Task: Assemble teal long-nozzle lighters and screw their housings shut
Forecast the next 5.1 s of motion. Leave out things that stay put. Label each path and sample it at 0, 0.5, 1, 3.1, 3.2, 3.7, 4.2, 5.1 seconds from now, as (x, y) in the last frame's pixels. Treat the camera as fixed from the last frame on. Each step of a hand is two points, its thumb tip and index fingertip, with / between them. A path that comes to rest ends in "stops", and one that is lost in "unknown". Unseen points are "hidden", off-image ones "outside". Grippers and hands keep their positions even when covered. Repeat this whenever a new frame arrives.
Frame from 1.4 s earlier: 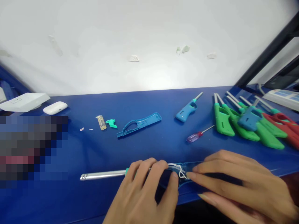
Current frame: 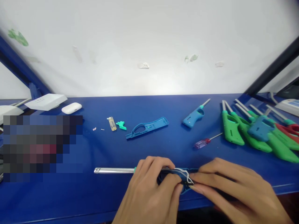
green plastic trigger: (121, 126) (121, 126) (121, 126) (177, 168) (178, 167) (180, 179) (177, 175) (181, 170)
left hand: (173, 177)/(183, 181) (167, 174)/(178, 181) (166, 175)/(178, 179) (165, 158)/(171, 176) (158, 160)/(176, 172) (170, 176)/(190, 185) (163, 167)/(185, 180) (166, 166)/(179, 168)

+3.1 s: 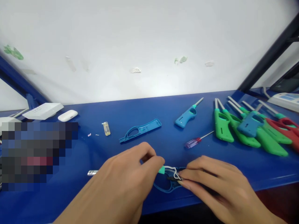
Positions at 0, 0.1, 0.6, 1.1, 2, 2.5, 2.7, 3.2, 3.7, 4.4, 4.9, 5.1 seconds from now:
green plastic trigger: (162, 170) (163, 169) (167, 180) (164, 177) (169, 171) (162, 166) (162, 165) (161, 169) (164, 171) (165, 175) stops
left hand: (150, 160)/(157, 177) (145, 163)/(163, 173) (157, 178)/(175, 185) (152, 170)/(171, 181) (155, 168)/(167, 169) (152, 167)/(169, 157) (150, 164)/(165, 162) (148, 169)/(171, 151) (156, 169)/(161, 173) (151, 167)/(158, 178) (154, 167)/(162, 174) (151, 167)/(161, 170)

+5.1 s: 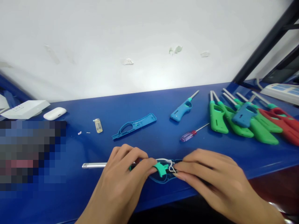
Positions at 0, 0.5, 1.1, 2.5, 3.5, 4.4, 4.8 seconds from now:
green plastic trigger: (161, 169) (163, 169) (164, 172) (166, 174) (164, 168) stops
left hand: (145, 162)/(156, 165) (151, 170)/(157, 166) (148, 166)/(160, 167) (147, 166)/(160, 171) (150, 163)/(159, 164) (150, 165)/(158, 167) (141, 162)/(159, 162)
right hand: (181, 171)/(175, 169) (182, 170)/(176, 170) (189, 172)/(180, 170) (187, 176)/(179, 177) (185, 171)/(175, 172) (188, 170)/(176, 171) (189, 171)/(178, 172)

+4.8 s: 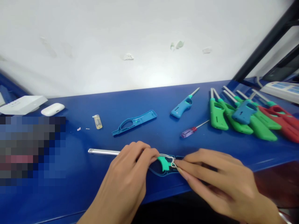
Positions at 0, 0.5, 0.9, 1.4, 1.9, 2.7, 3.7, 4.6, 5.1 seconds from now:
left hand: (141, 158)/(160, 158) (151, 157)/(158, 161) (148, 160)/(159, 164) (147, 157)/(160, 163) (150, 157)/(161, 160) (145, 158)/(161, 160) (153, 164)/(165, 162) (154, 168)/(168, 169) (154, 168)/(167, 171)
right hand: (189, 167)/(178, 168) (187, 165)/(177, 166) (188, 166)/(179, 167) (187, 167)/(178, 167) (187, 166)/(178, 167) (186, 166)/(176, 165) (194, 172)/(181, 175) (189, 169)/(181, 171) (185, 159)/(176, 160)

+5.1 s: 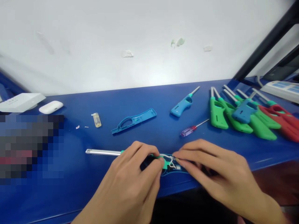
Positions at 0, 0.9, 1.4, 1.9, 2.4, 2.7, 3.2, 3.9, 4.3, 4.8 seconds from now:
green plastic trigger: (164, 163) (165, 163) (166, 165) (165, 163) (163, 160) (163, 160) (163, 160) (162, 158) stops
left hand: (153, 167)/(166, 170) (148, 166)/(164, 167) (149, 169)/(167, 162) (149, 169)/(168, 163) (148, 171)/(168, 166) (149, 171)/(167, 166) (147, 171)/(167, 163) (148, 168)/(167, 161) (148, 169)/(166, 159) (148, 169)/(164, 163)
right hand: (185, 158)/(175, 159) (190, 162)/(169, 159) (189, 160)/(172, 158) (181, 160)/(180, 165) (182, 159)/(178, 164) (184, 160)/(178, 165) (185, 162)/(174, 166) (185, 164)/(172, 161) (185, 163)/(173, 160) (189, 160)/(176, 158)

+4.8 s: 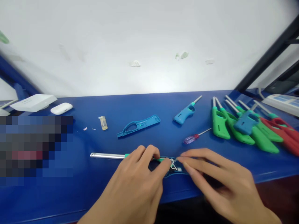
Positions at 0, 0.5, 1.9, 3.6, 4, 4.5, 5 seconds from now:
open teal lighter housing with metal nozzle: (168, 166) (158, 156) stops
green plastic trigger: (164, 162) (165, 154) stops
small clear fuel tank: (103, 123) (103, 123) (152, 128) hidden (173, 172) (172, 176) (171, 177)
tiny pale pink plastic piece: (85, 129) (85, 129) hidden hidden (157, 165) (159, 169) (158, 173)
left hand: (152, 173)/(167, 169) (102, 143)/(119, 134) (72, 142)/(86, 138) (120, 158)/(127, 158) (150, 165)/(159, 168) (152, 166)/(163, 171) (151, 166)/(160, 176)
right hand: (192, 167)/(180, 164) (175, 158)/(163, 151) (148, 138)/(161, 140) unknown

